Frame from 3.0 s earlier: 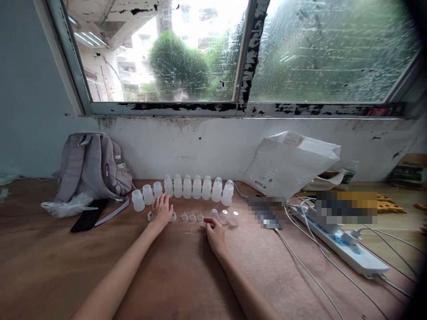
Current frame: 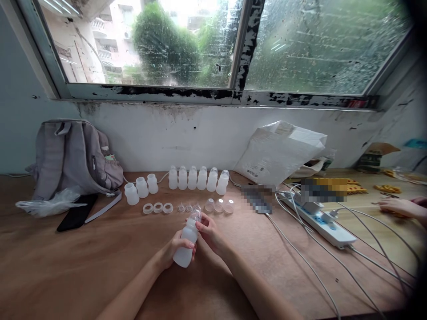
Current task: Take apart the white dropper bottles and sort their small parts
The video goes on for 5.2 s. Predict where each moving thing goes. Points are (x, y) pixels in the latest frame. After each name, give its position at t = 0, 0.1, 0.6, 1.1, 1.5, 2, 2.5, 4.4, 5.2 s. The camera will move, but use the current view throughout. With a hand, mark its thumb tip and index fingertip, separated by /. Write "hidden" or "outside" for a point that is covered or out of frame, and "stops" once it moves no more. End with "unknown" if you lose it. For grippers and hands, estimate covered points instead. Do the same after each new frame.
white plastic bottle: (185, 248) (185, 248) (190, 246) (191, 240) (189, 258) (188, 245) (187, 242) (180, 253) (189, 250)
clear dome cap: (195, 216) (196, 216) (195, 214) (196, 214) (208, 208) (211, 213) stops
white screw ring: (191, 226) (192, 226) (192, 223) (193, 222) (198, 233) (191, 224) (188, 221) (187, 225) (200, 226)
clear silicone nipple: hidden hidden hidden hidden (202, 224) (192, 215) (188, 213) (189, 216) (202, 218)
left hand: (193, 245)/(196, 238) (192, 245)/(196, 237) (199, 240)/(198, 232) (198, 240)/(194, 228) (197, 252)/(203, 239) (196, 240)/(196, 230) (195, 238)/(194, 228) (182, 249)/(193, 248) (193, 234)/(202, 238)
right hand: (197, 223)/(193, 218) (197, 223)/(194, 218) (198, 218)/(195, 221) (194, 220)/(195, 217) (211, 207)/(206, 205) (209, 215)/(213, 208) (212, 217)/(213, 209) unknown

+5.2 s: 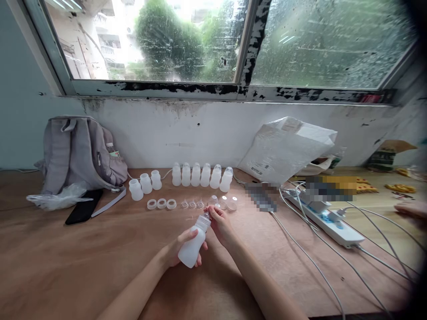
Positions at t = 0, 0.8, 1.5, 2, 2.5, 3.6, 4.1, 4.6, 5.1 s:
white plastic bottle: (193, 245) (182, 218) (169, 175) (167, 177) stops
white screw ring: (204, 222) (207, 225) (201, 231) (196, 228) (194, 229) (186, 231) (180, 234) (151, 212) (147, 214)
clear silicone nipple: (206, 214) (206, 218) (199, 226) (195, 224) (193, 225) (188, 227) (185, 233) (190, 221) (186, 212)
left hand: (197, 230)/(206, 234) (186, 224)/(186, 209) (172, 175)/(169, 169) (171, 176)/(168, 171) (169, 183)/(170, 173) (188, 246)/(191, 224) (187, 238)/(185, 229) (160, 212)/(153, 208) (154, 214)/(148, 209)
right hand: (211, 207)/(208, 211) (208, 208)/(206, 213) (199, 215)/(198, 221) (196, 216)/(195, 221) (191, 230)/(189, 224) (189, 228)/(192, 231) (184, 235)/(188, 234) (190, 223)/(189, 218) (187, 213)/(186, 210)

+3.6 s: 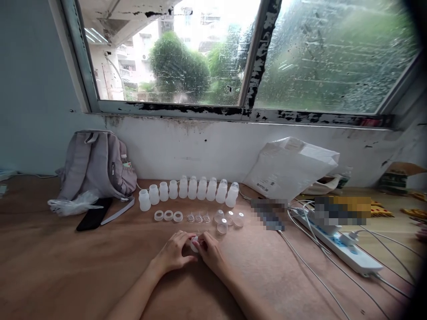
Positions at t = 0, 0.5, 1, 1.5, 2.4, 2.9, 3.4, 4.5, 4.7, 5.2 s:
white screw ring: (194, 244) (188, 246) (161, 222) (156, 225) hidden hidden (159, 224) stops
clear silicone nipple: (196, 241) (192, 246) (197, 234) (193, 226) stops
white plastic bottle: (183, 188) (183, 188) (183, 188) (183, 188) (183, 188) (183, 190) (187, 217) (205, 252) (208, 260) (207, 264)
clear dome cap: (183, 179) (183, 179) (183, 179) (183, 179) (183, 179) (182, 190) (179, 207) (218, 239) (223, 237) (224, 235)
left hand: (195, 261)/(198, 238) (194, 252)/(192, 243) (167, 224)/(161, 220) (161, 226)/(156, 220) (177, 201)/(179, 194) (188, 181)/(185, 176) (185, 209)/(182, 201) (208, 266)/(210, 243) (215, 274)/(215, 250) (213, 269)/(219, 255)
right hand: (196, 242)/(198, 245) (191, 249)/(195, 248) (197, 237)/(195, 232) (194, 226)/(192, 223) (206, 234)/(205, 234) (214, 230)/(211, 232) (212, 233)/(208, 234) (212, 242)/(214, 233) (216, 235)/(218, 234) (219, 231)/(220, 234)

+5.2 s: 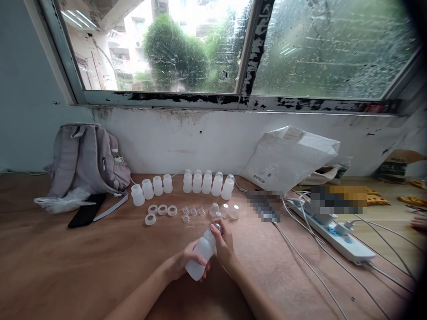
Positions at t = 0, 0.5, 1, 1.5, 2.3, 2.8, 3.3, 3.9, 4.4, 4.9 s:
white plastic bottle: (200, 257) (192, 269) (186, 243) (186, 242) (197, 264) (194, 267) (190, 263) (192, 254) (193, 258) (193, 259)
clear dome cap: (216, 229) (237, 218) (231, 219) (228, 220) stops
white screw ring: (210, 237) (208, 252) (192, 222) (192, 221) (206, 239) (207, 244) (202, 238) (198, 231) (202, 235) (203, 236)
clear silicone nipple: hidden (213, 245) (193, 214) (193, 213) (210, 232) (212, 238) (206, 231) (199, 223) (204, 227) (206, 230)
left hand: (204, 264)/(211, 249) (191, 268)/(212, 261) (189, 239)/(198, 229) (190, 239)/(198, 229) (202, 266)/(209, 261) (193, 265)/(209, 269) (191, 261)/(207, 260) (196, 255)/(205, 246) (202, 258)/(204, 253) (201, 259)/(208, 254)
right hand: (212, 225)/(212, 228) (239, 213)/(239, 212) (227, 216)/(231, 212) (225, 218)/(230, 212) (201, 235)/(198, 238) (208, 248)/(198, 240) (208, 243)/(196, 230) (207, 230)/(200, 224) (206, 225)/(205, 227) (208, 224)/(206, 226)

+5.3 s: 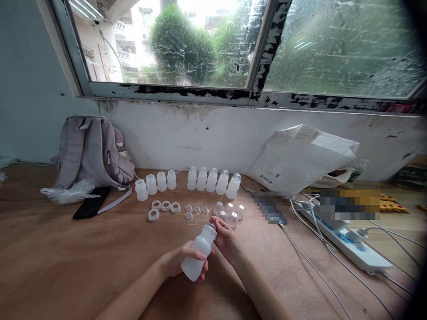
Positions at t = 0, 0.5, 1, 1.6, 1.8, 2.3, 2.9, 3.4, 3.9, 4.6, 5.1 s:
white plastic bottle: (197, 256) (181, 227) (183, 190) (182, 181) stops
white screw ring: (209, 232) (204, 234) (198, 245) (196, 250) (196, 251) (196, 249) (197, 248) (198, 244) (199, 231) (197, 235) (198, 238)
clear silicone nipple: (213, 225) (210, 230) (201, 239) (197, 244) (197, 245) (197, 244) (198, 242) (200, 238) (204, 230) (202, 235) (202, 237)
left hand: (204, 257)/(212, 254) (188, 222)/(185, 215) (187, 190)/(184, 180) (187, 181)/(187, 176) (186, 181)/(185, 177) (183, 177)/(184, 174) (181, 178)/(184, 173) (181, 176)/(182, 170) (202, 237)/(199, 223) (198, 242)/(201, 230) (201, 246)/(204, 234)
right hand: (217, 220)/(213, 218) (212, 223)/(208, 223) (204, 231)/(201, 232) (200, 236)/(196, 237) (200, 237)/(195, 239) (200, 236)/(195, 237) (201, 234)/(196, 236) (203, 230)/(199, 232) (206, 225)/(205, 226) (200, 233)/(201, 230) (203, 237)/(202, 234)

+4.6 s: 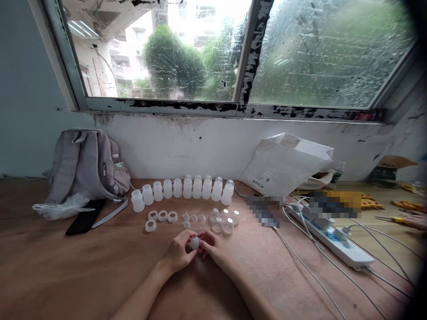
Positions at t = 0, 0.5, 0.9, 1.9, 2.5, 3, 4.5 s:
white screw ring: (194, 244) (196, 247) (190, 241) (163, 225) stops
clear silicone nipple: (199, 243) (199, 246) (200, 240) (194, 225) (195, 226) (195, 226) hidden
white plastic bottle with nipple: (187, 187) (187, 187) (187, 187) (187, 187) (187, 187) (187, 187) (210, 236)
clear dome cap: (188, 178) (188, 178) (188, 178) (188, 178) (188, 178) (188, 178) (191, 232)
left hand: (196, 250)/(198, 238) (198, 254)/(201, 242) (193, 249)/(196, 237) (170, 224)/(165, 213) (171, 221)/(169, 213) (185, 191)/(188, 181) (195, 231)/(197, 227)
right hand: (198, 241)/(198, 238) (201, 245)/(199, 242) (204, 244)/(199, 238) (196, 226)/(196, 223) (201, 228)/(198, 224) (210, 242)/(209, 244) unknown

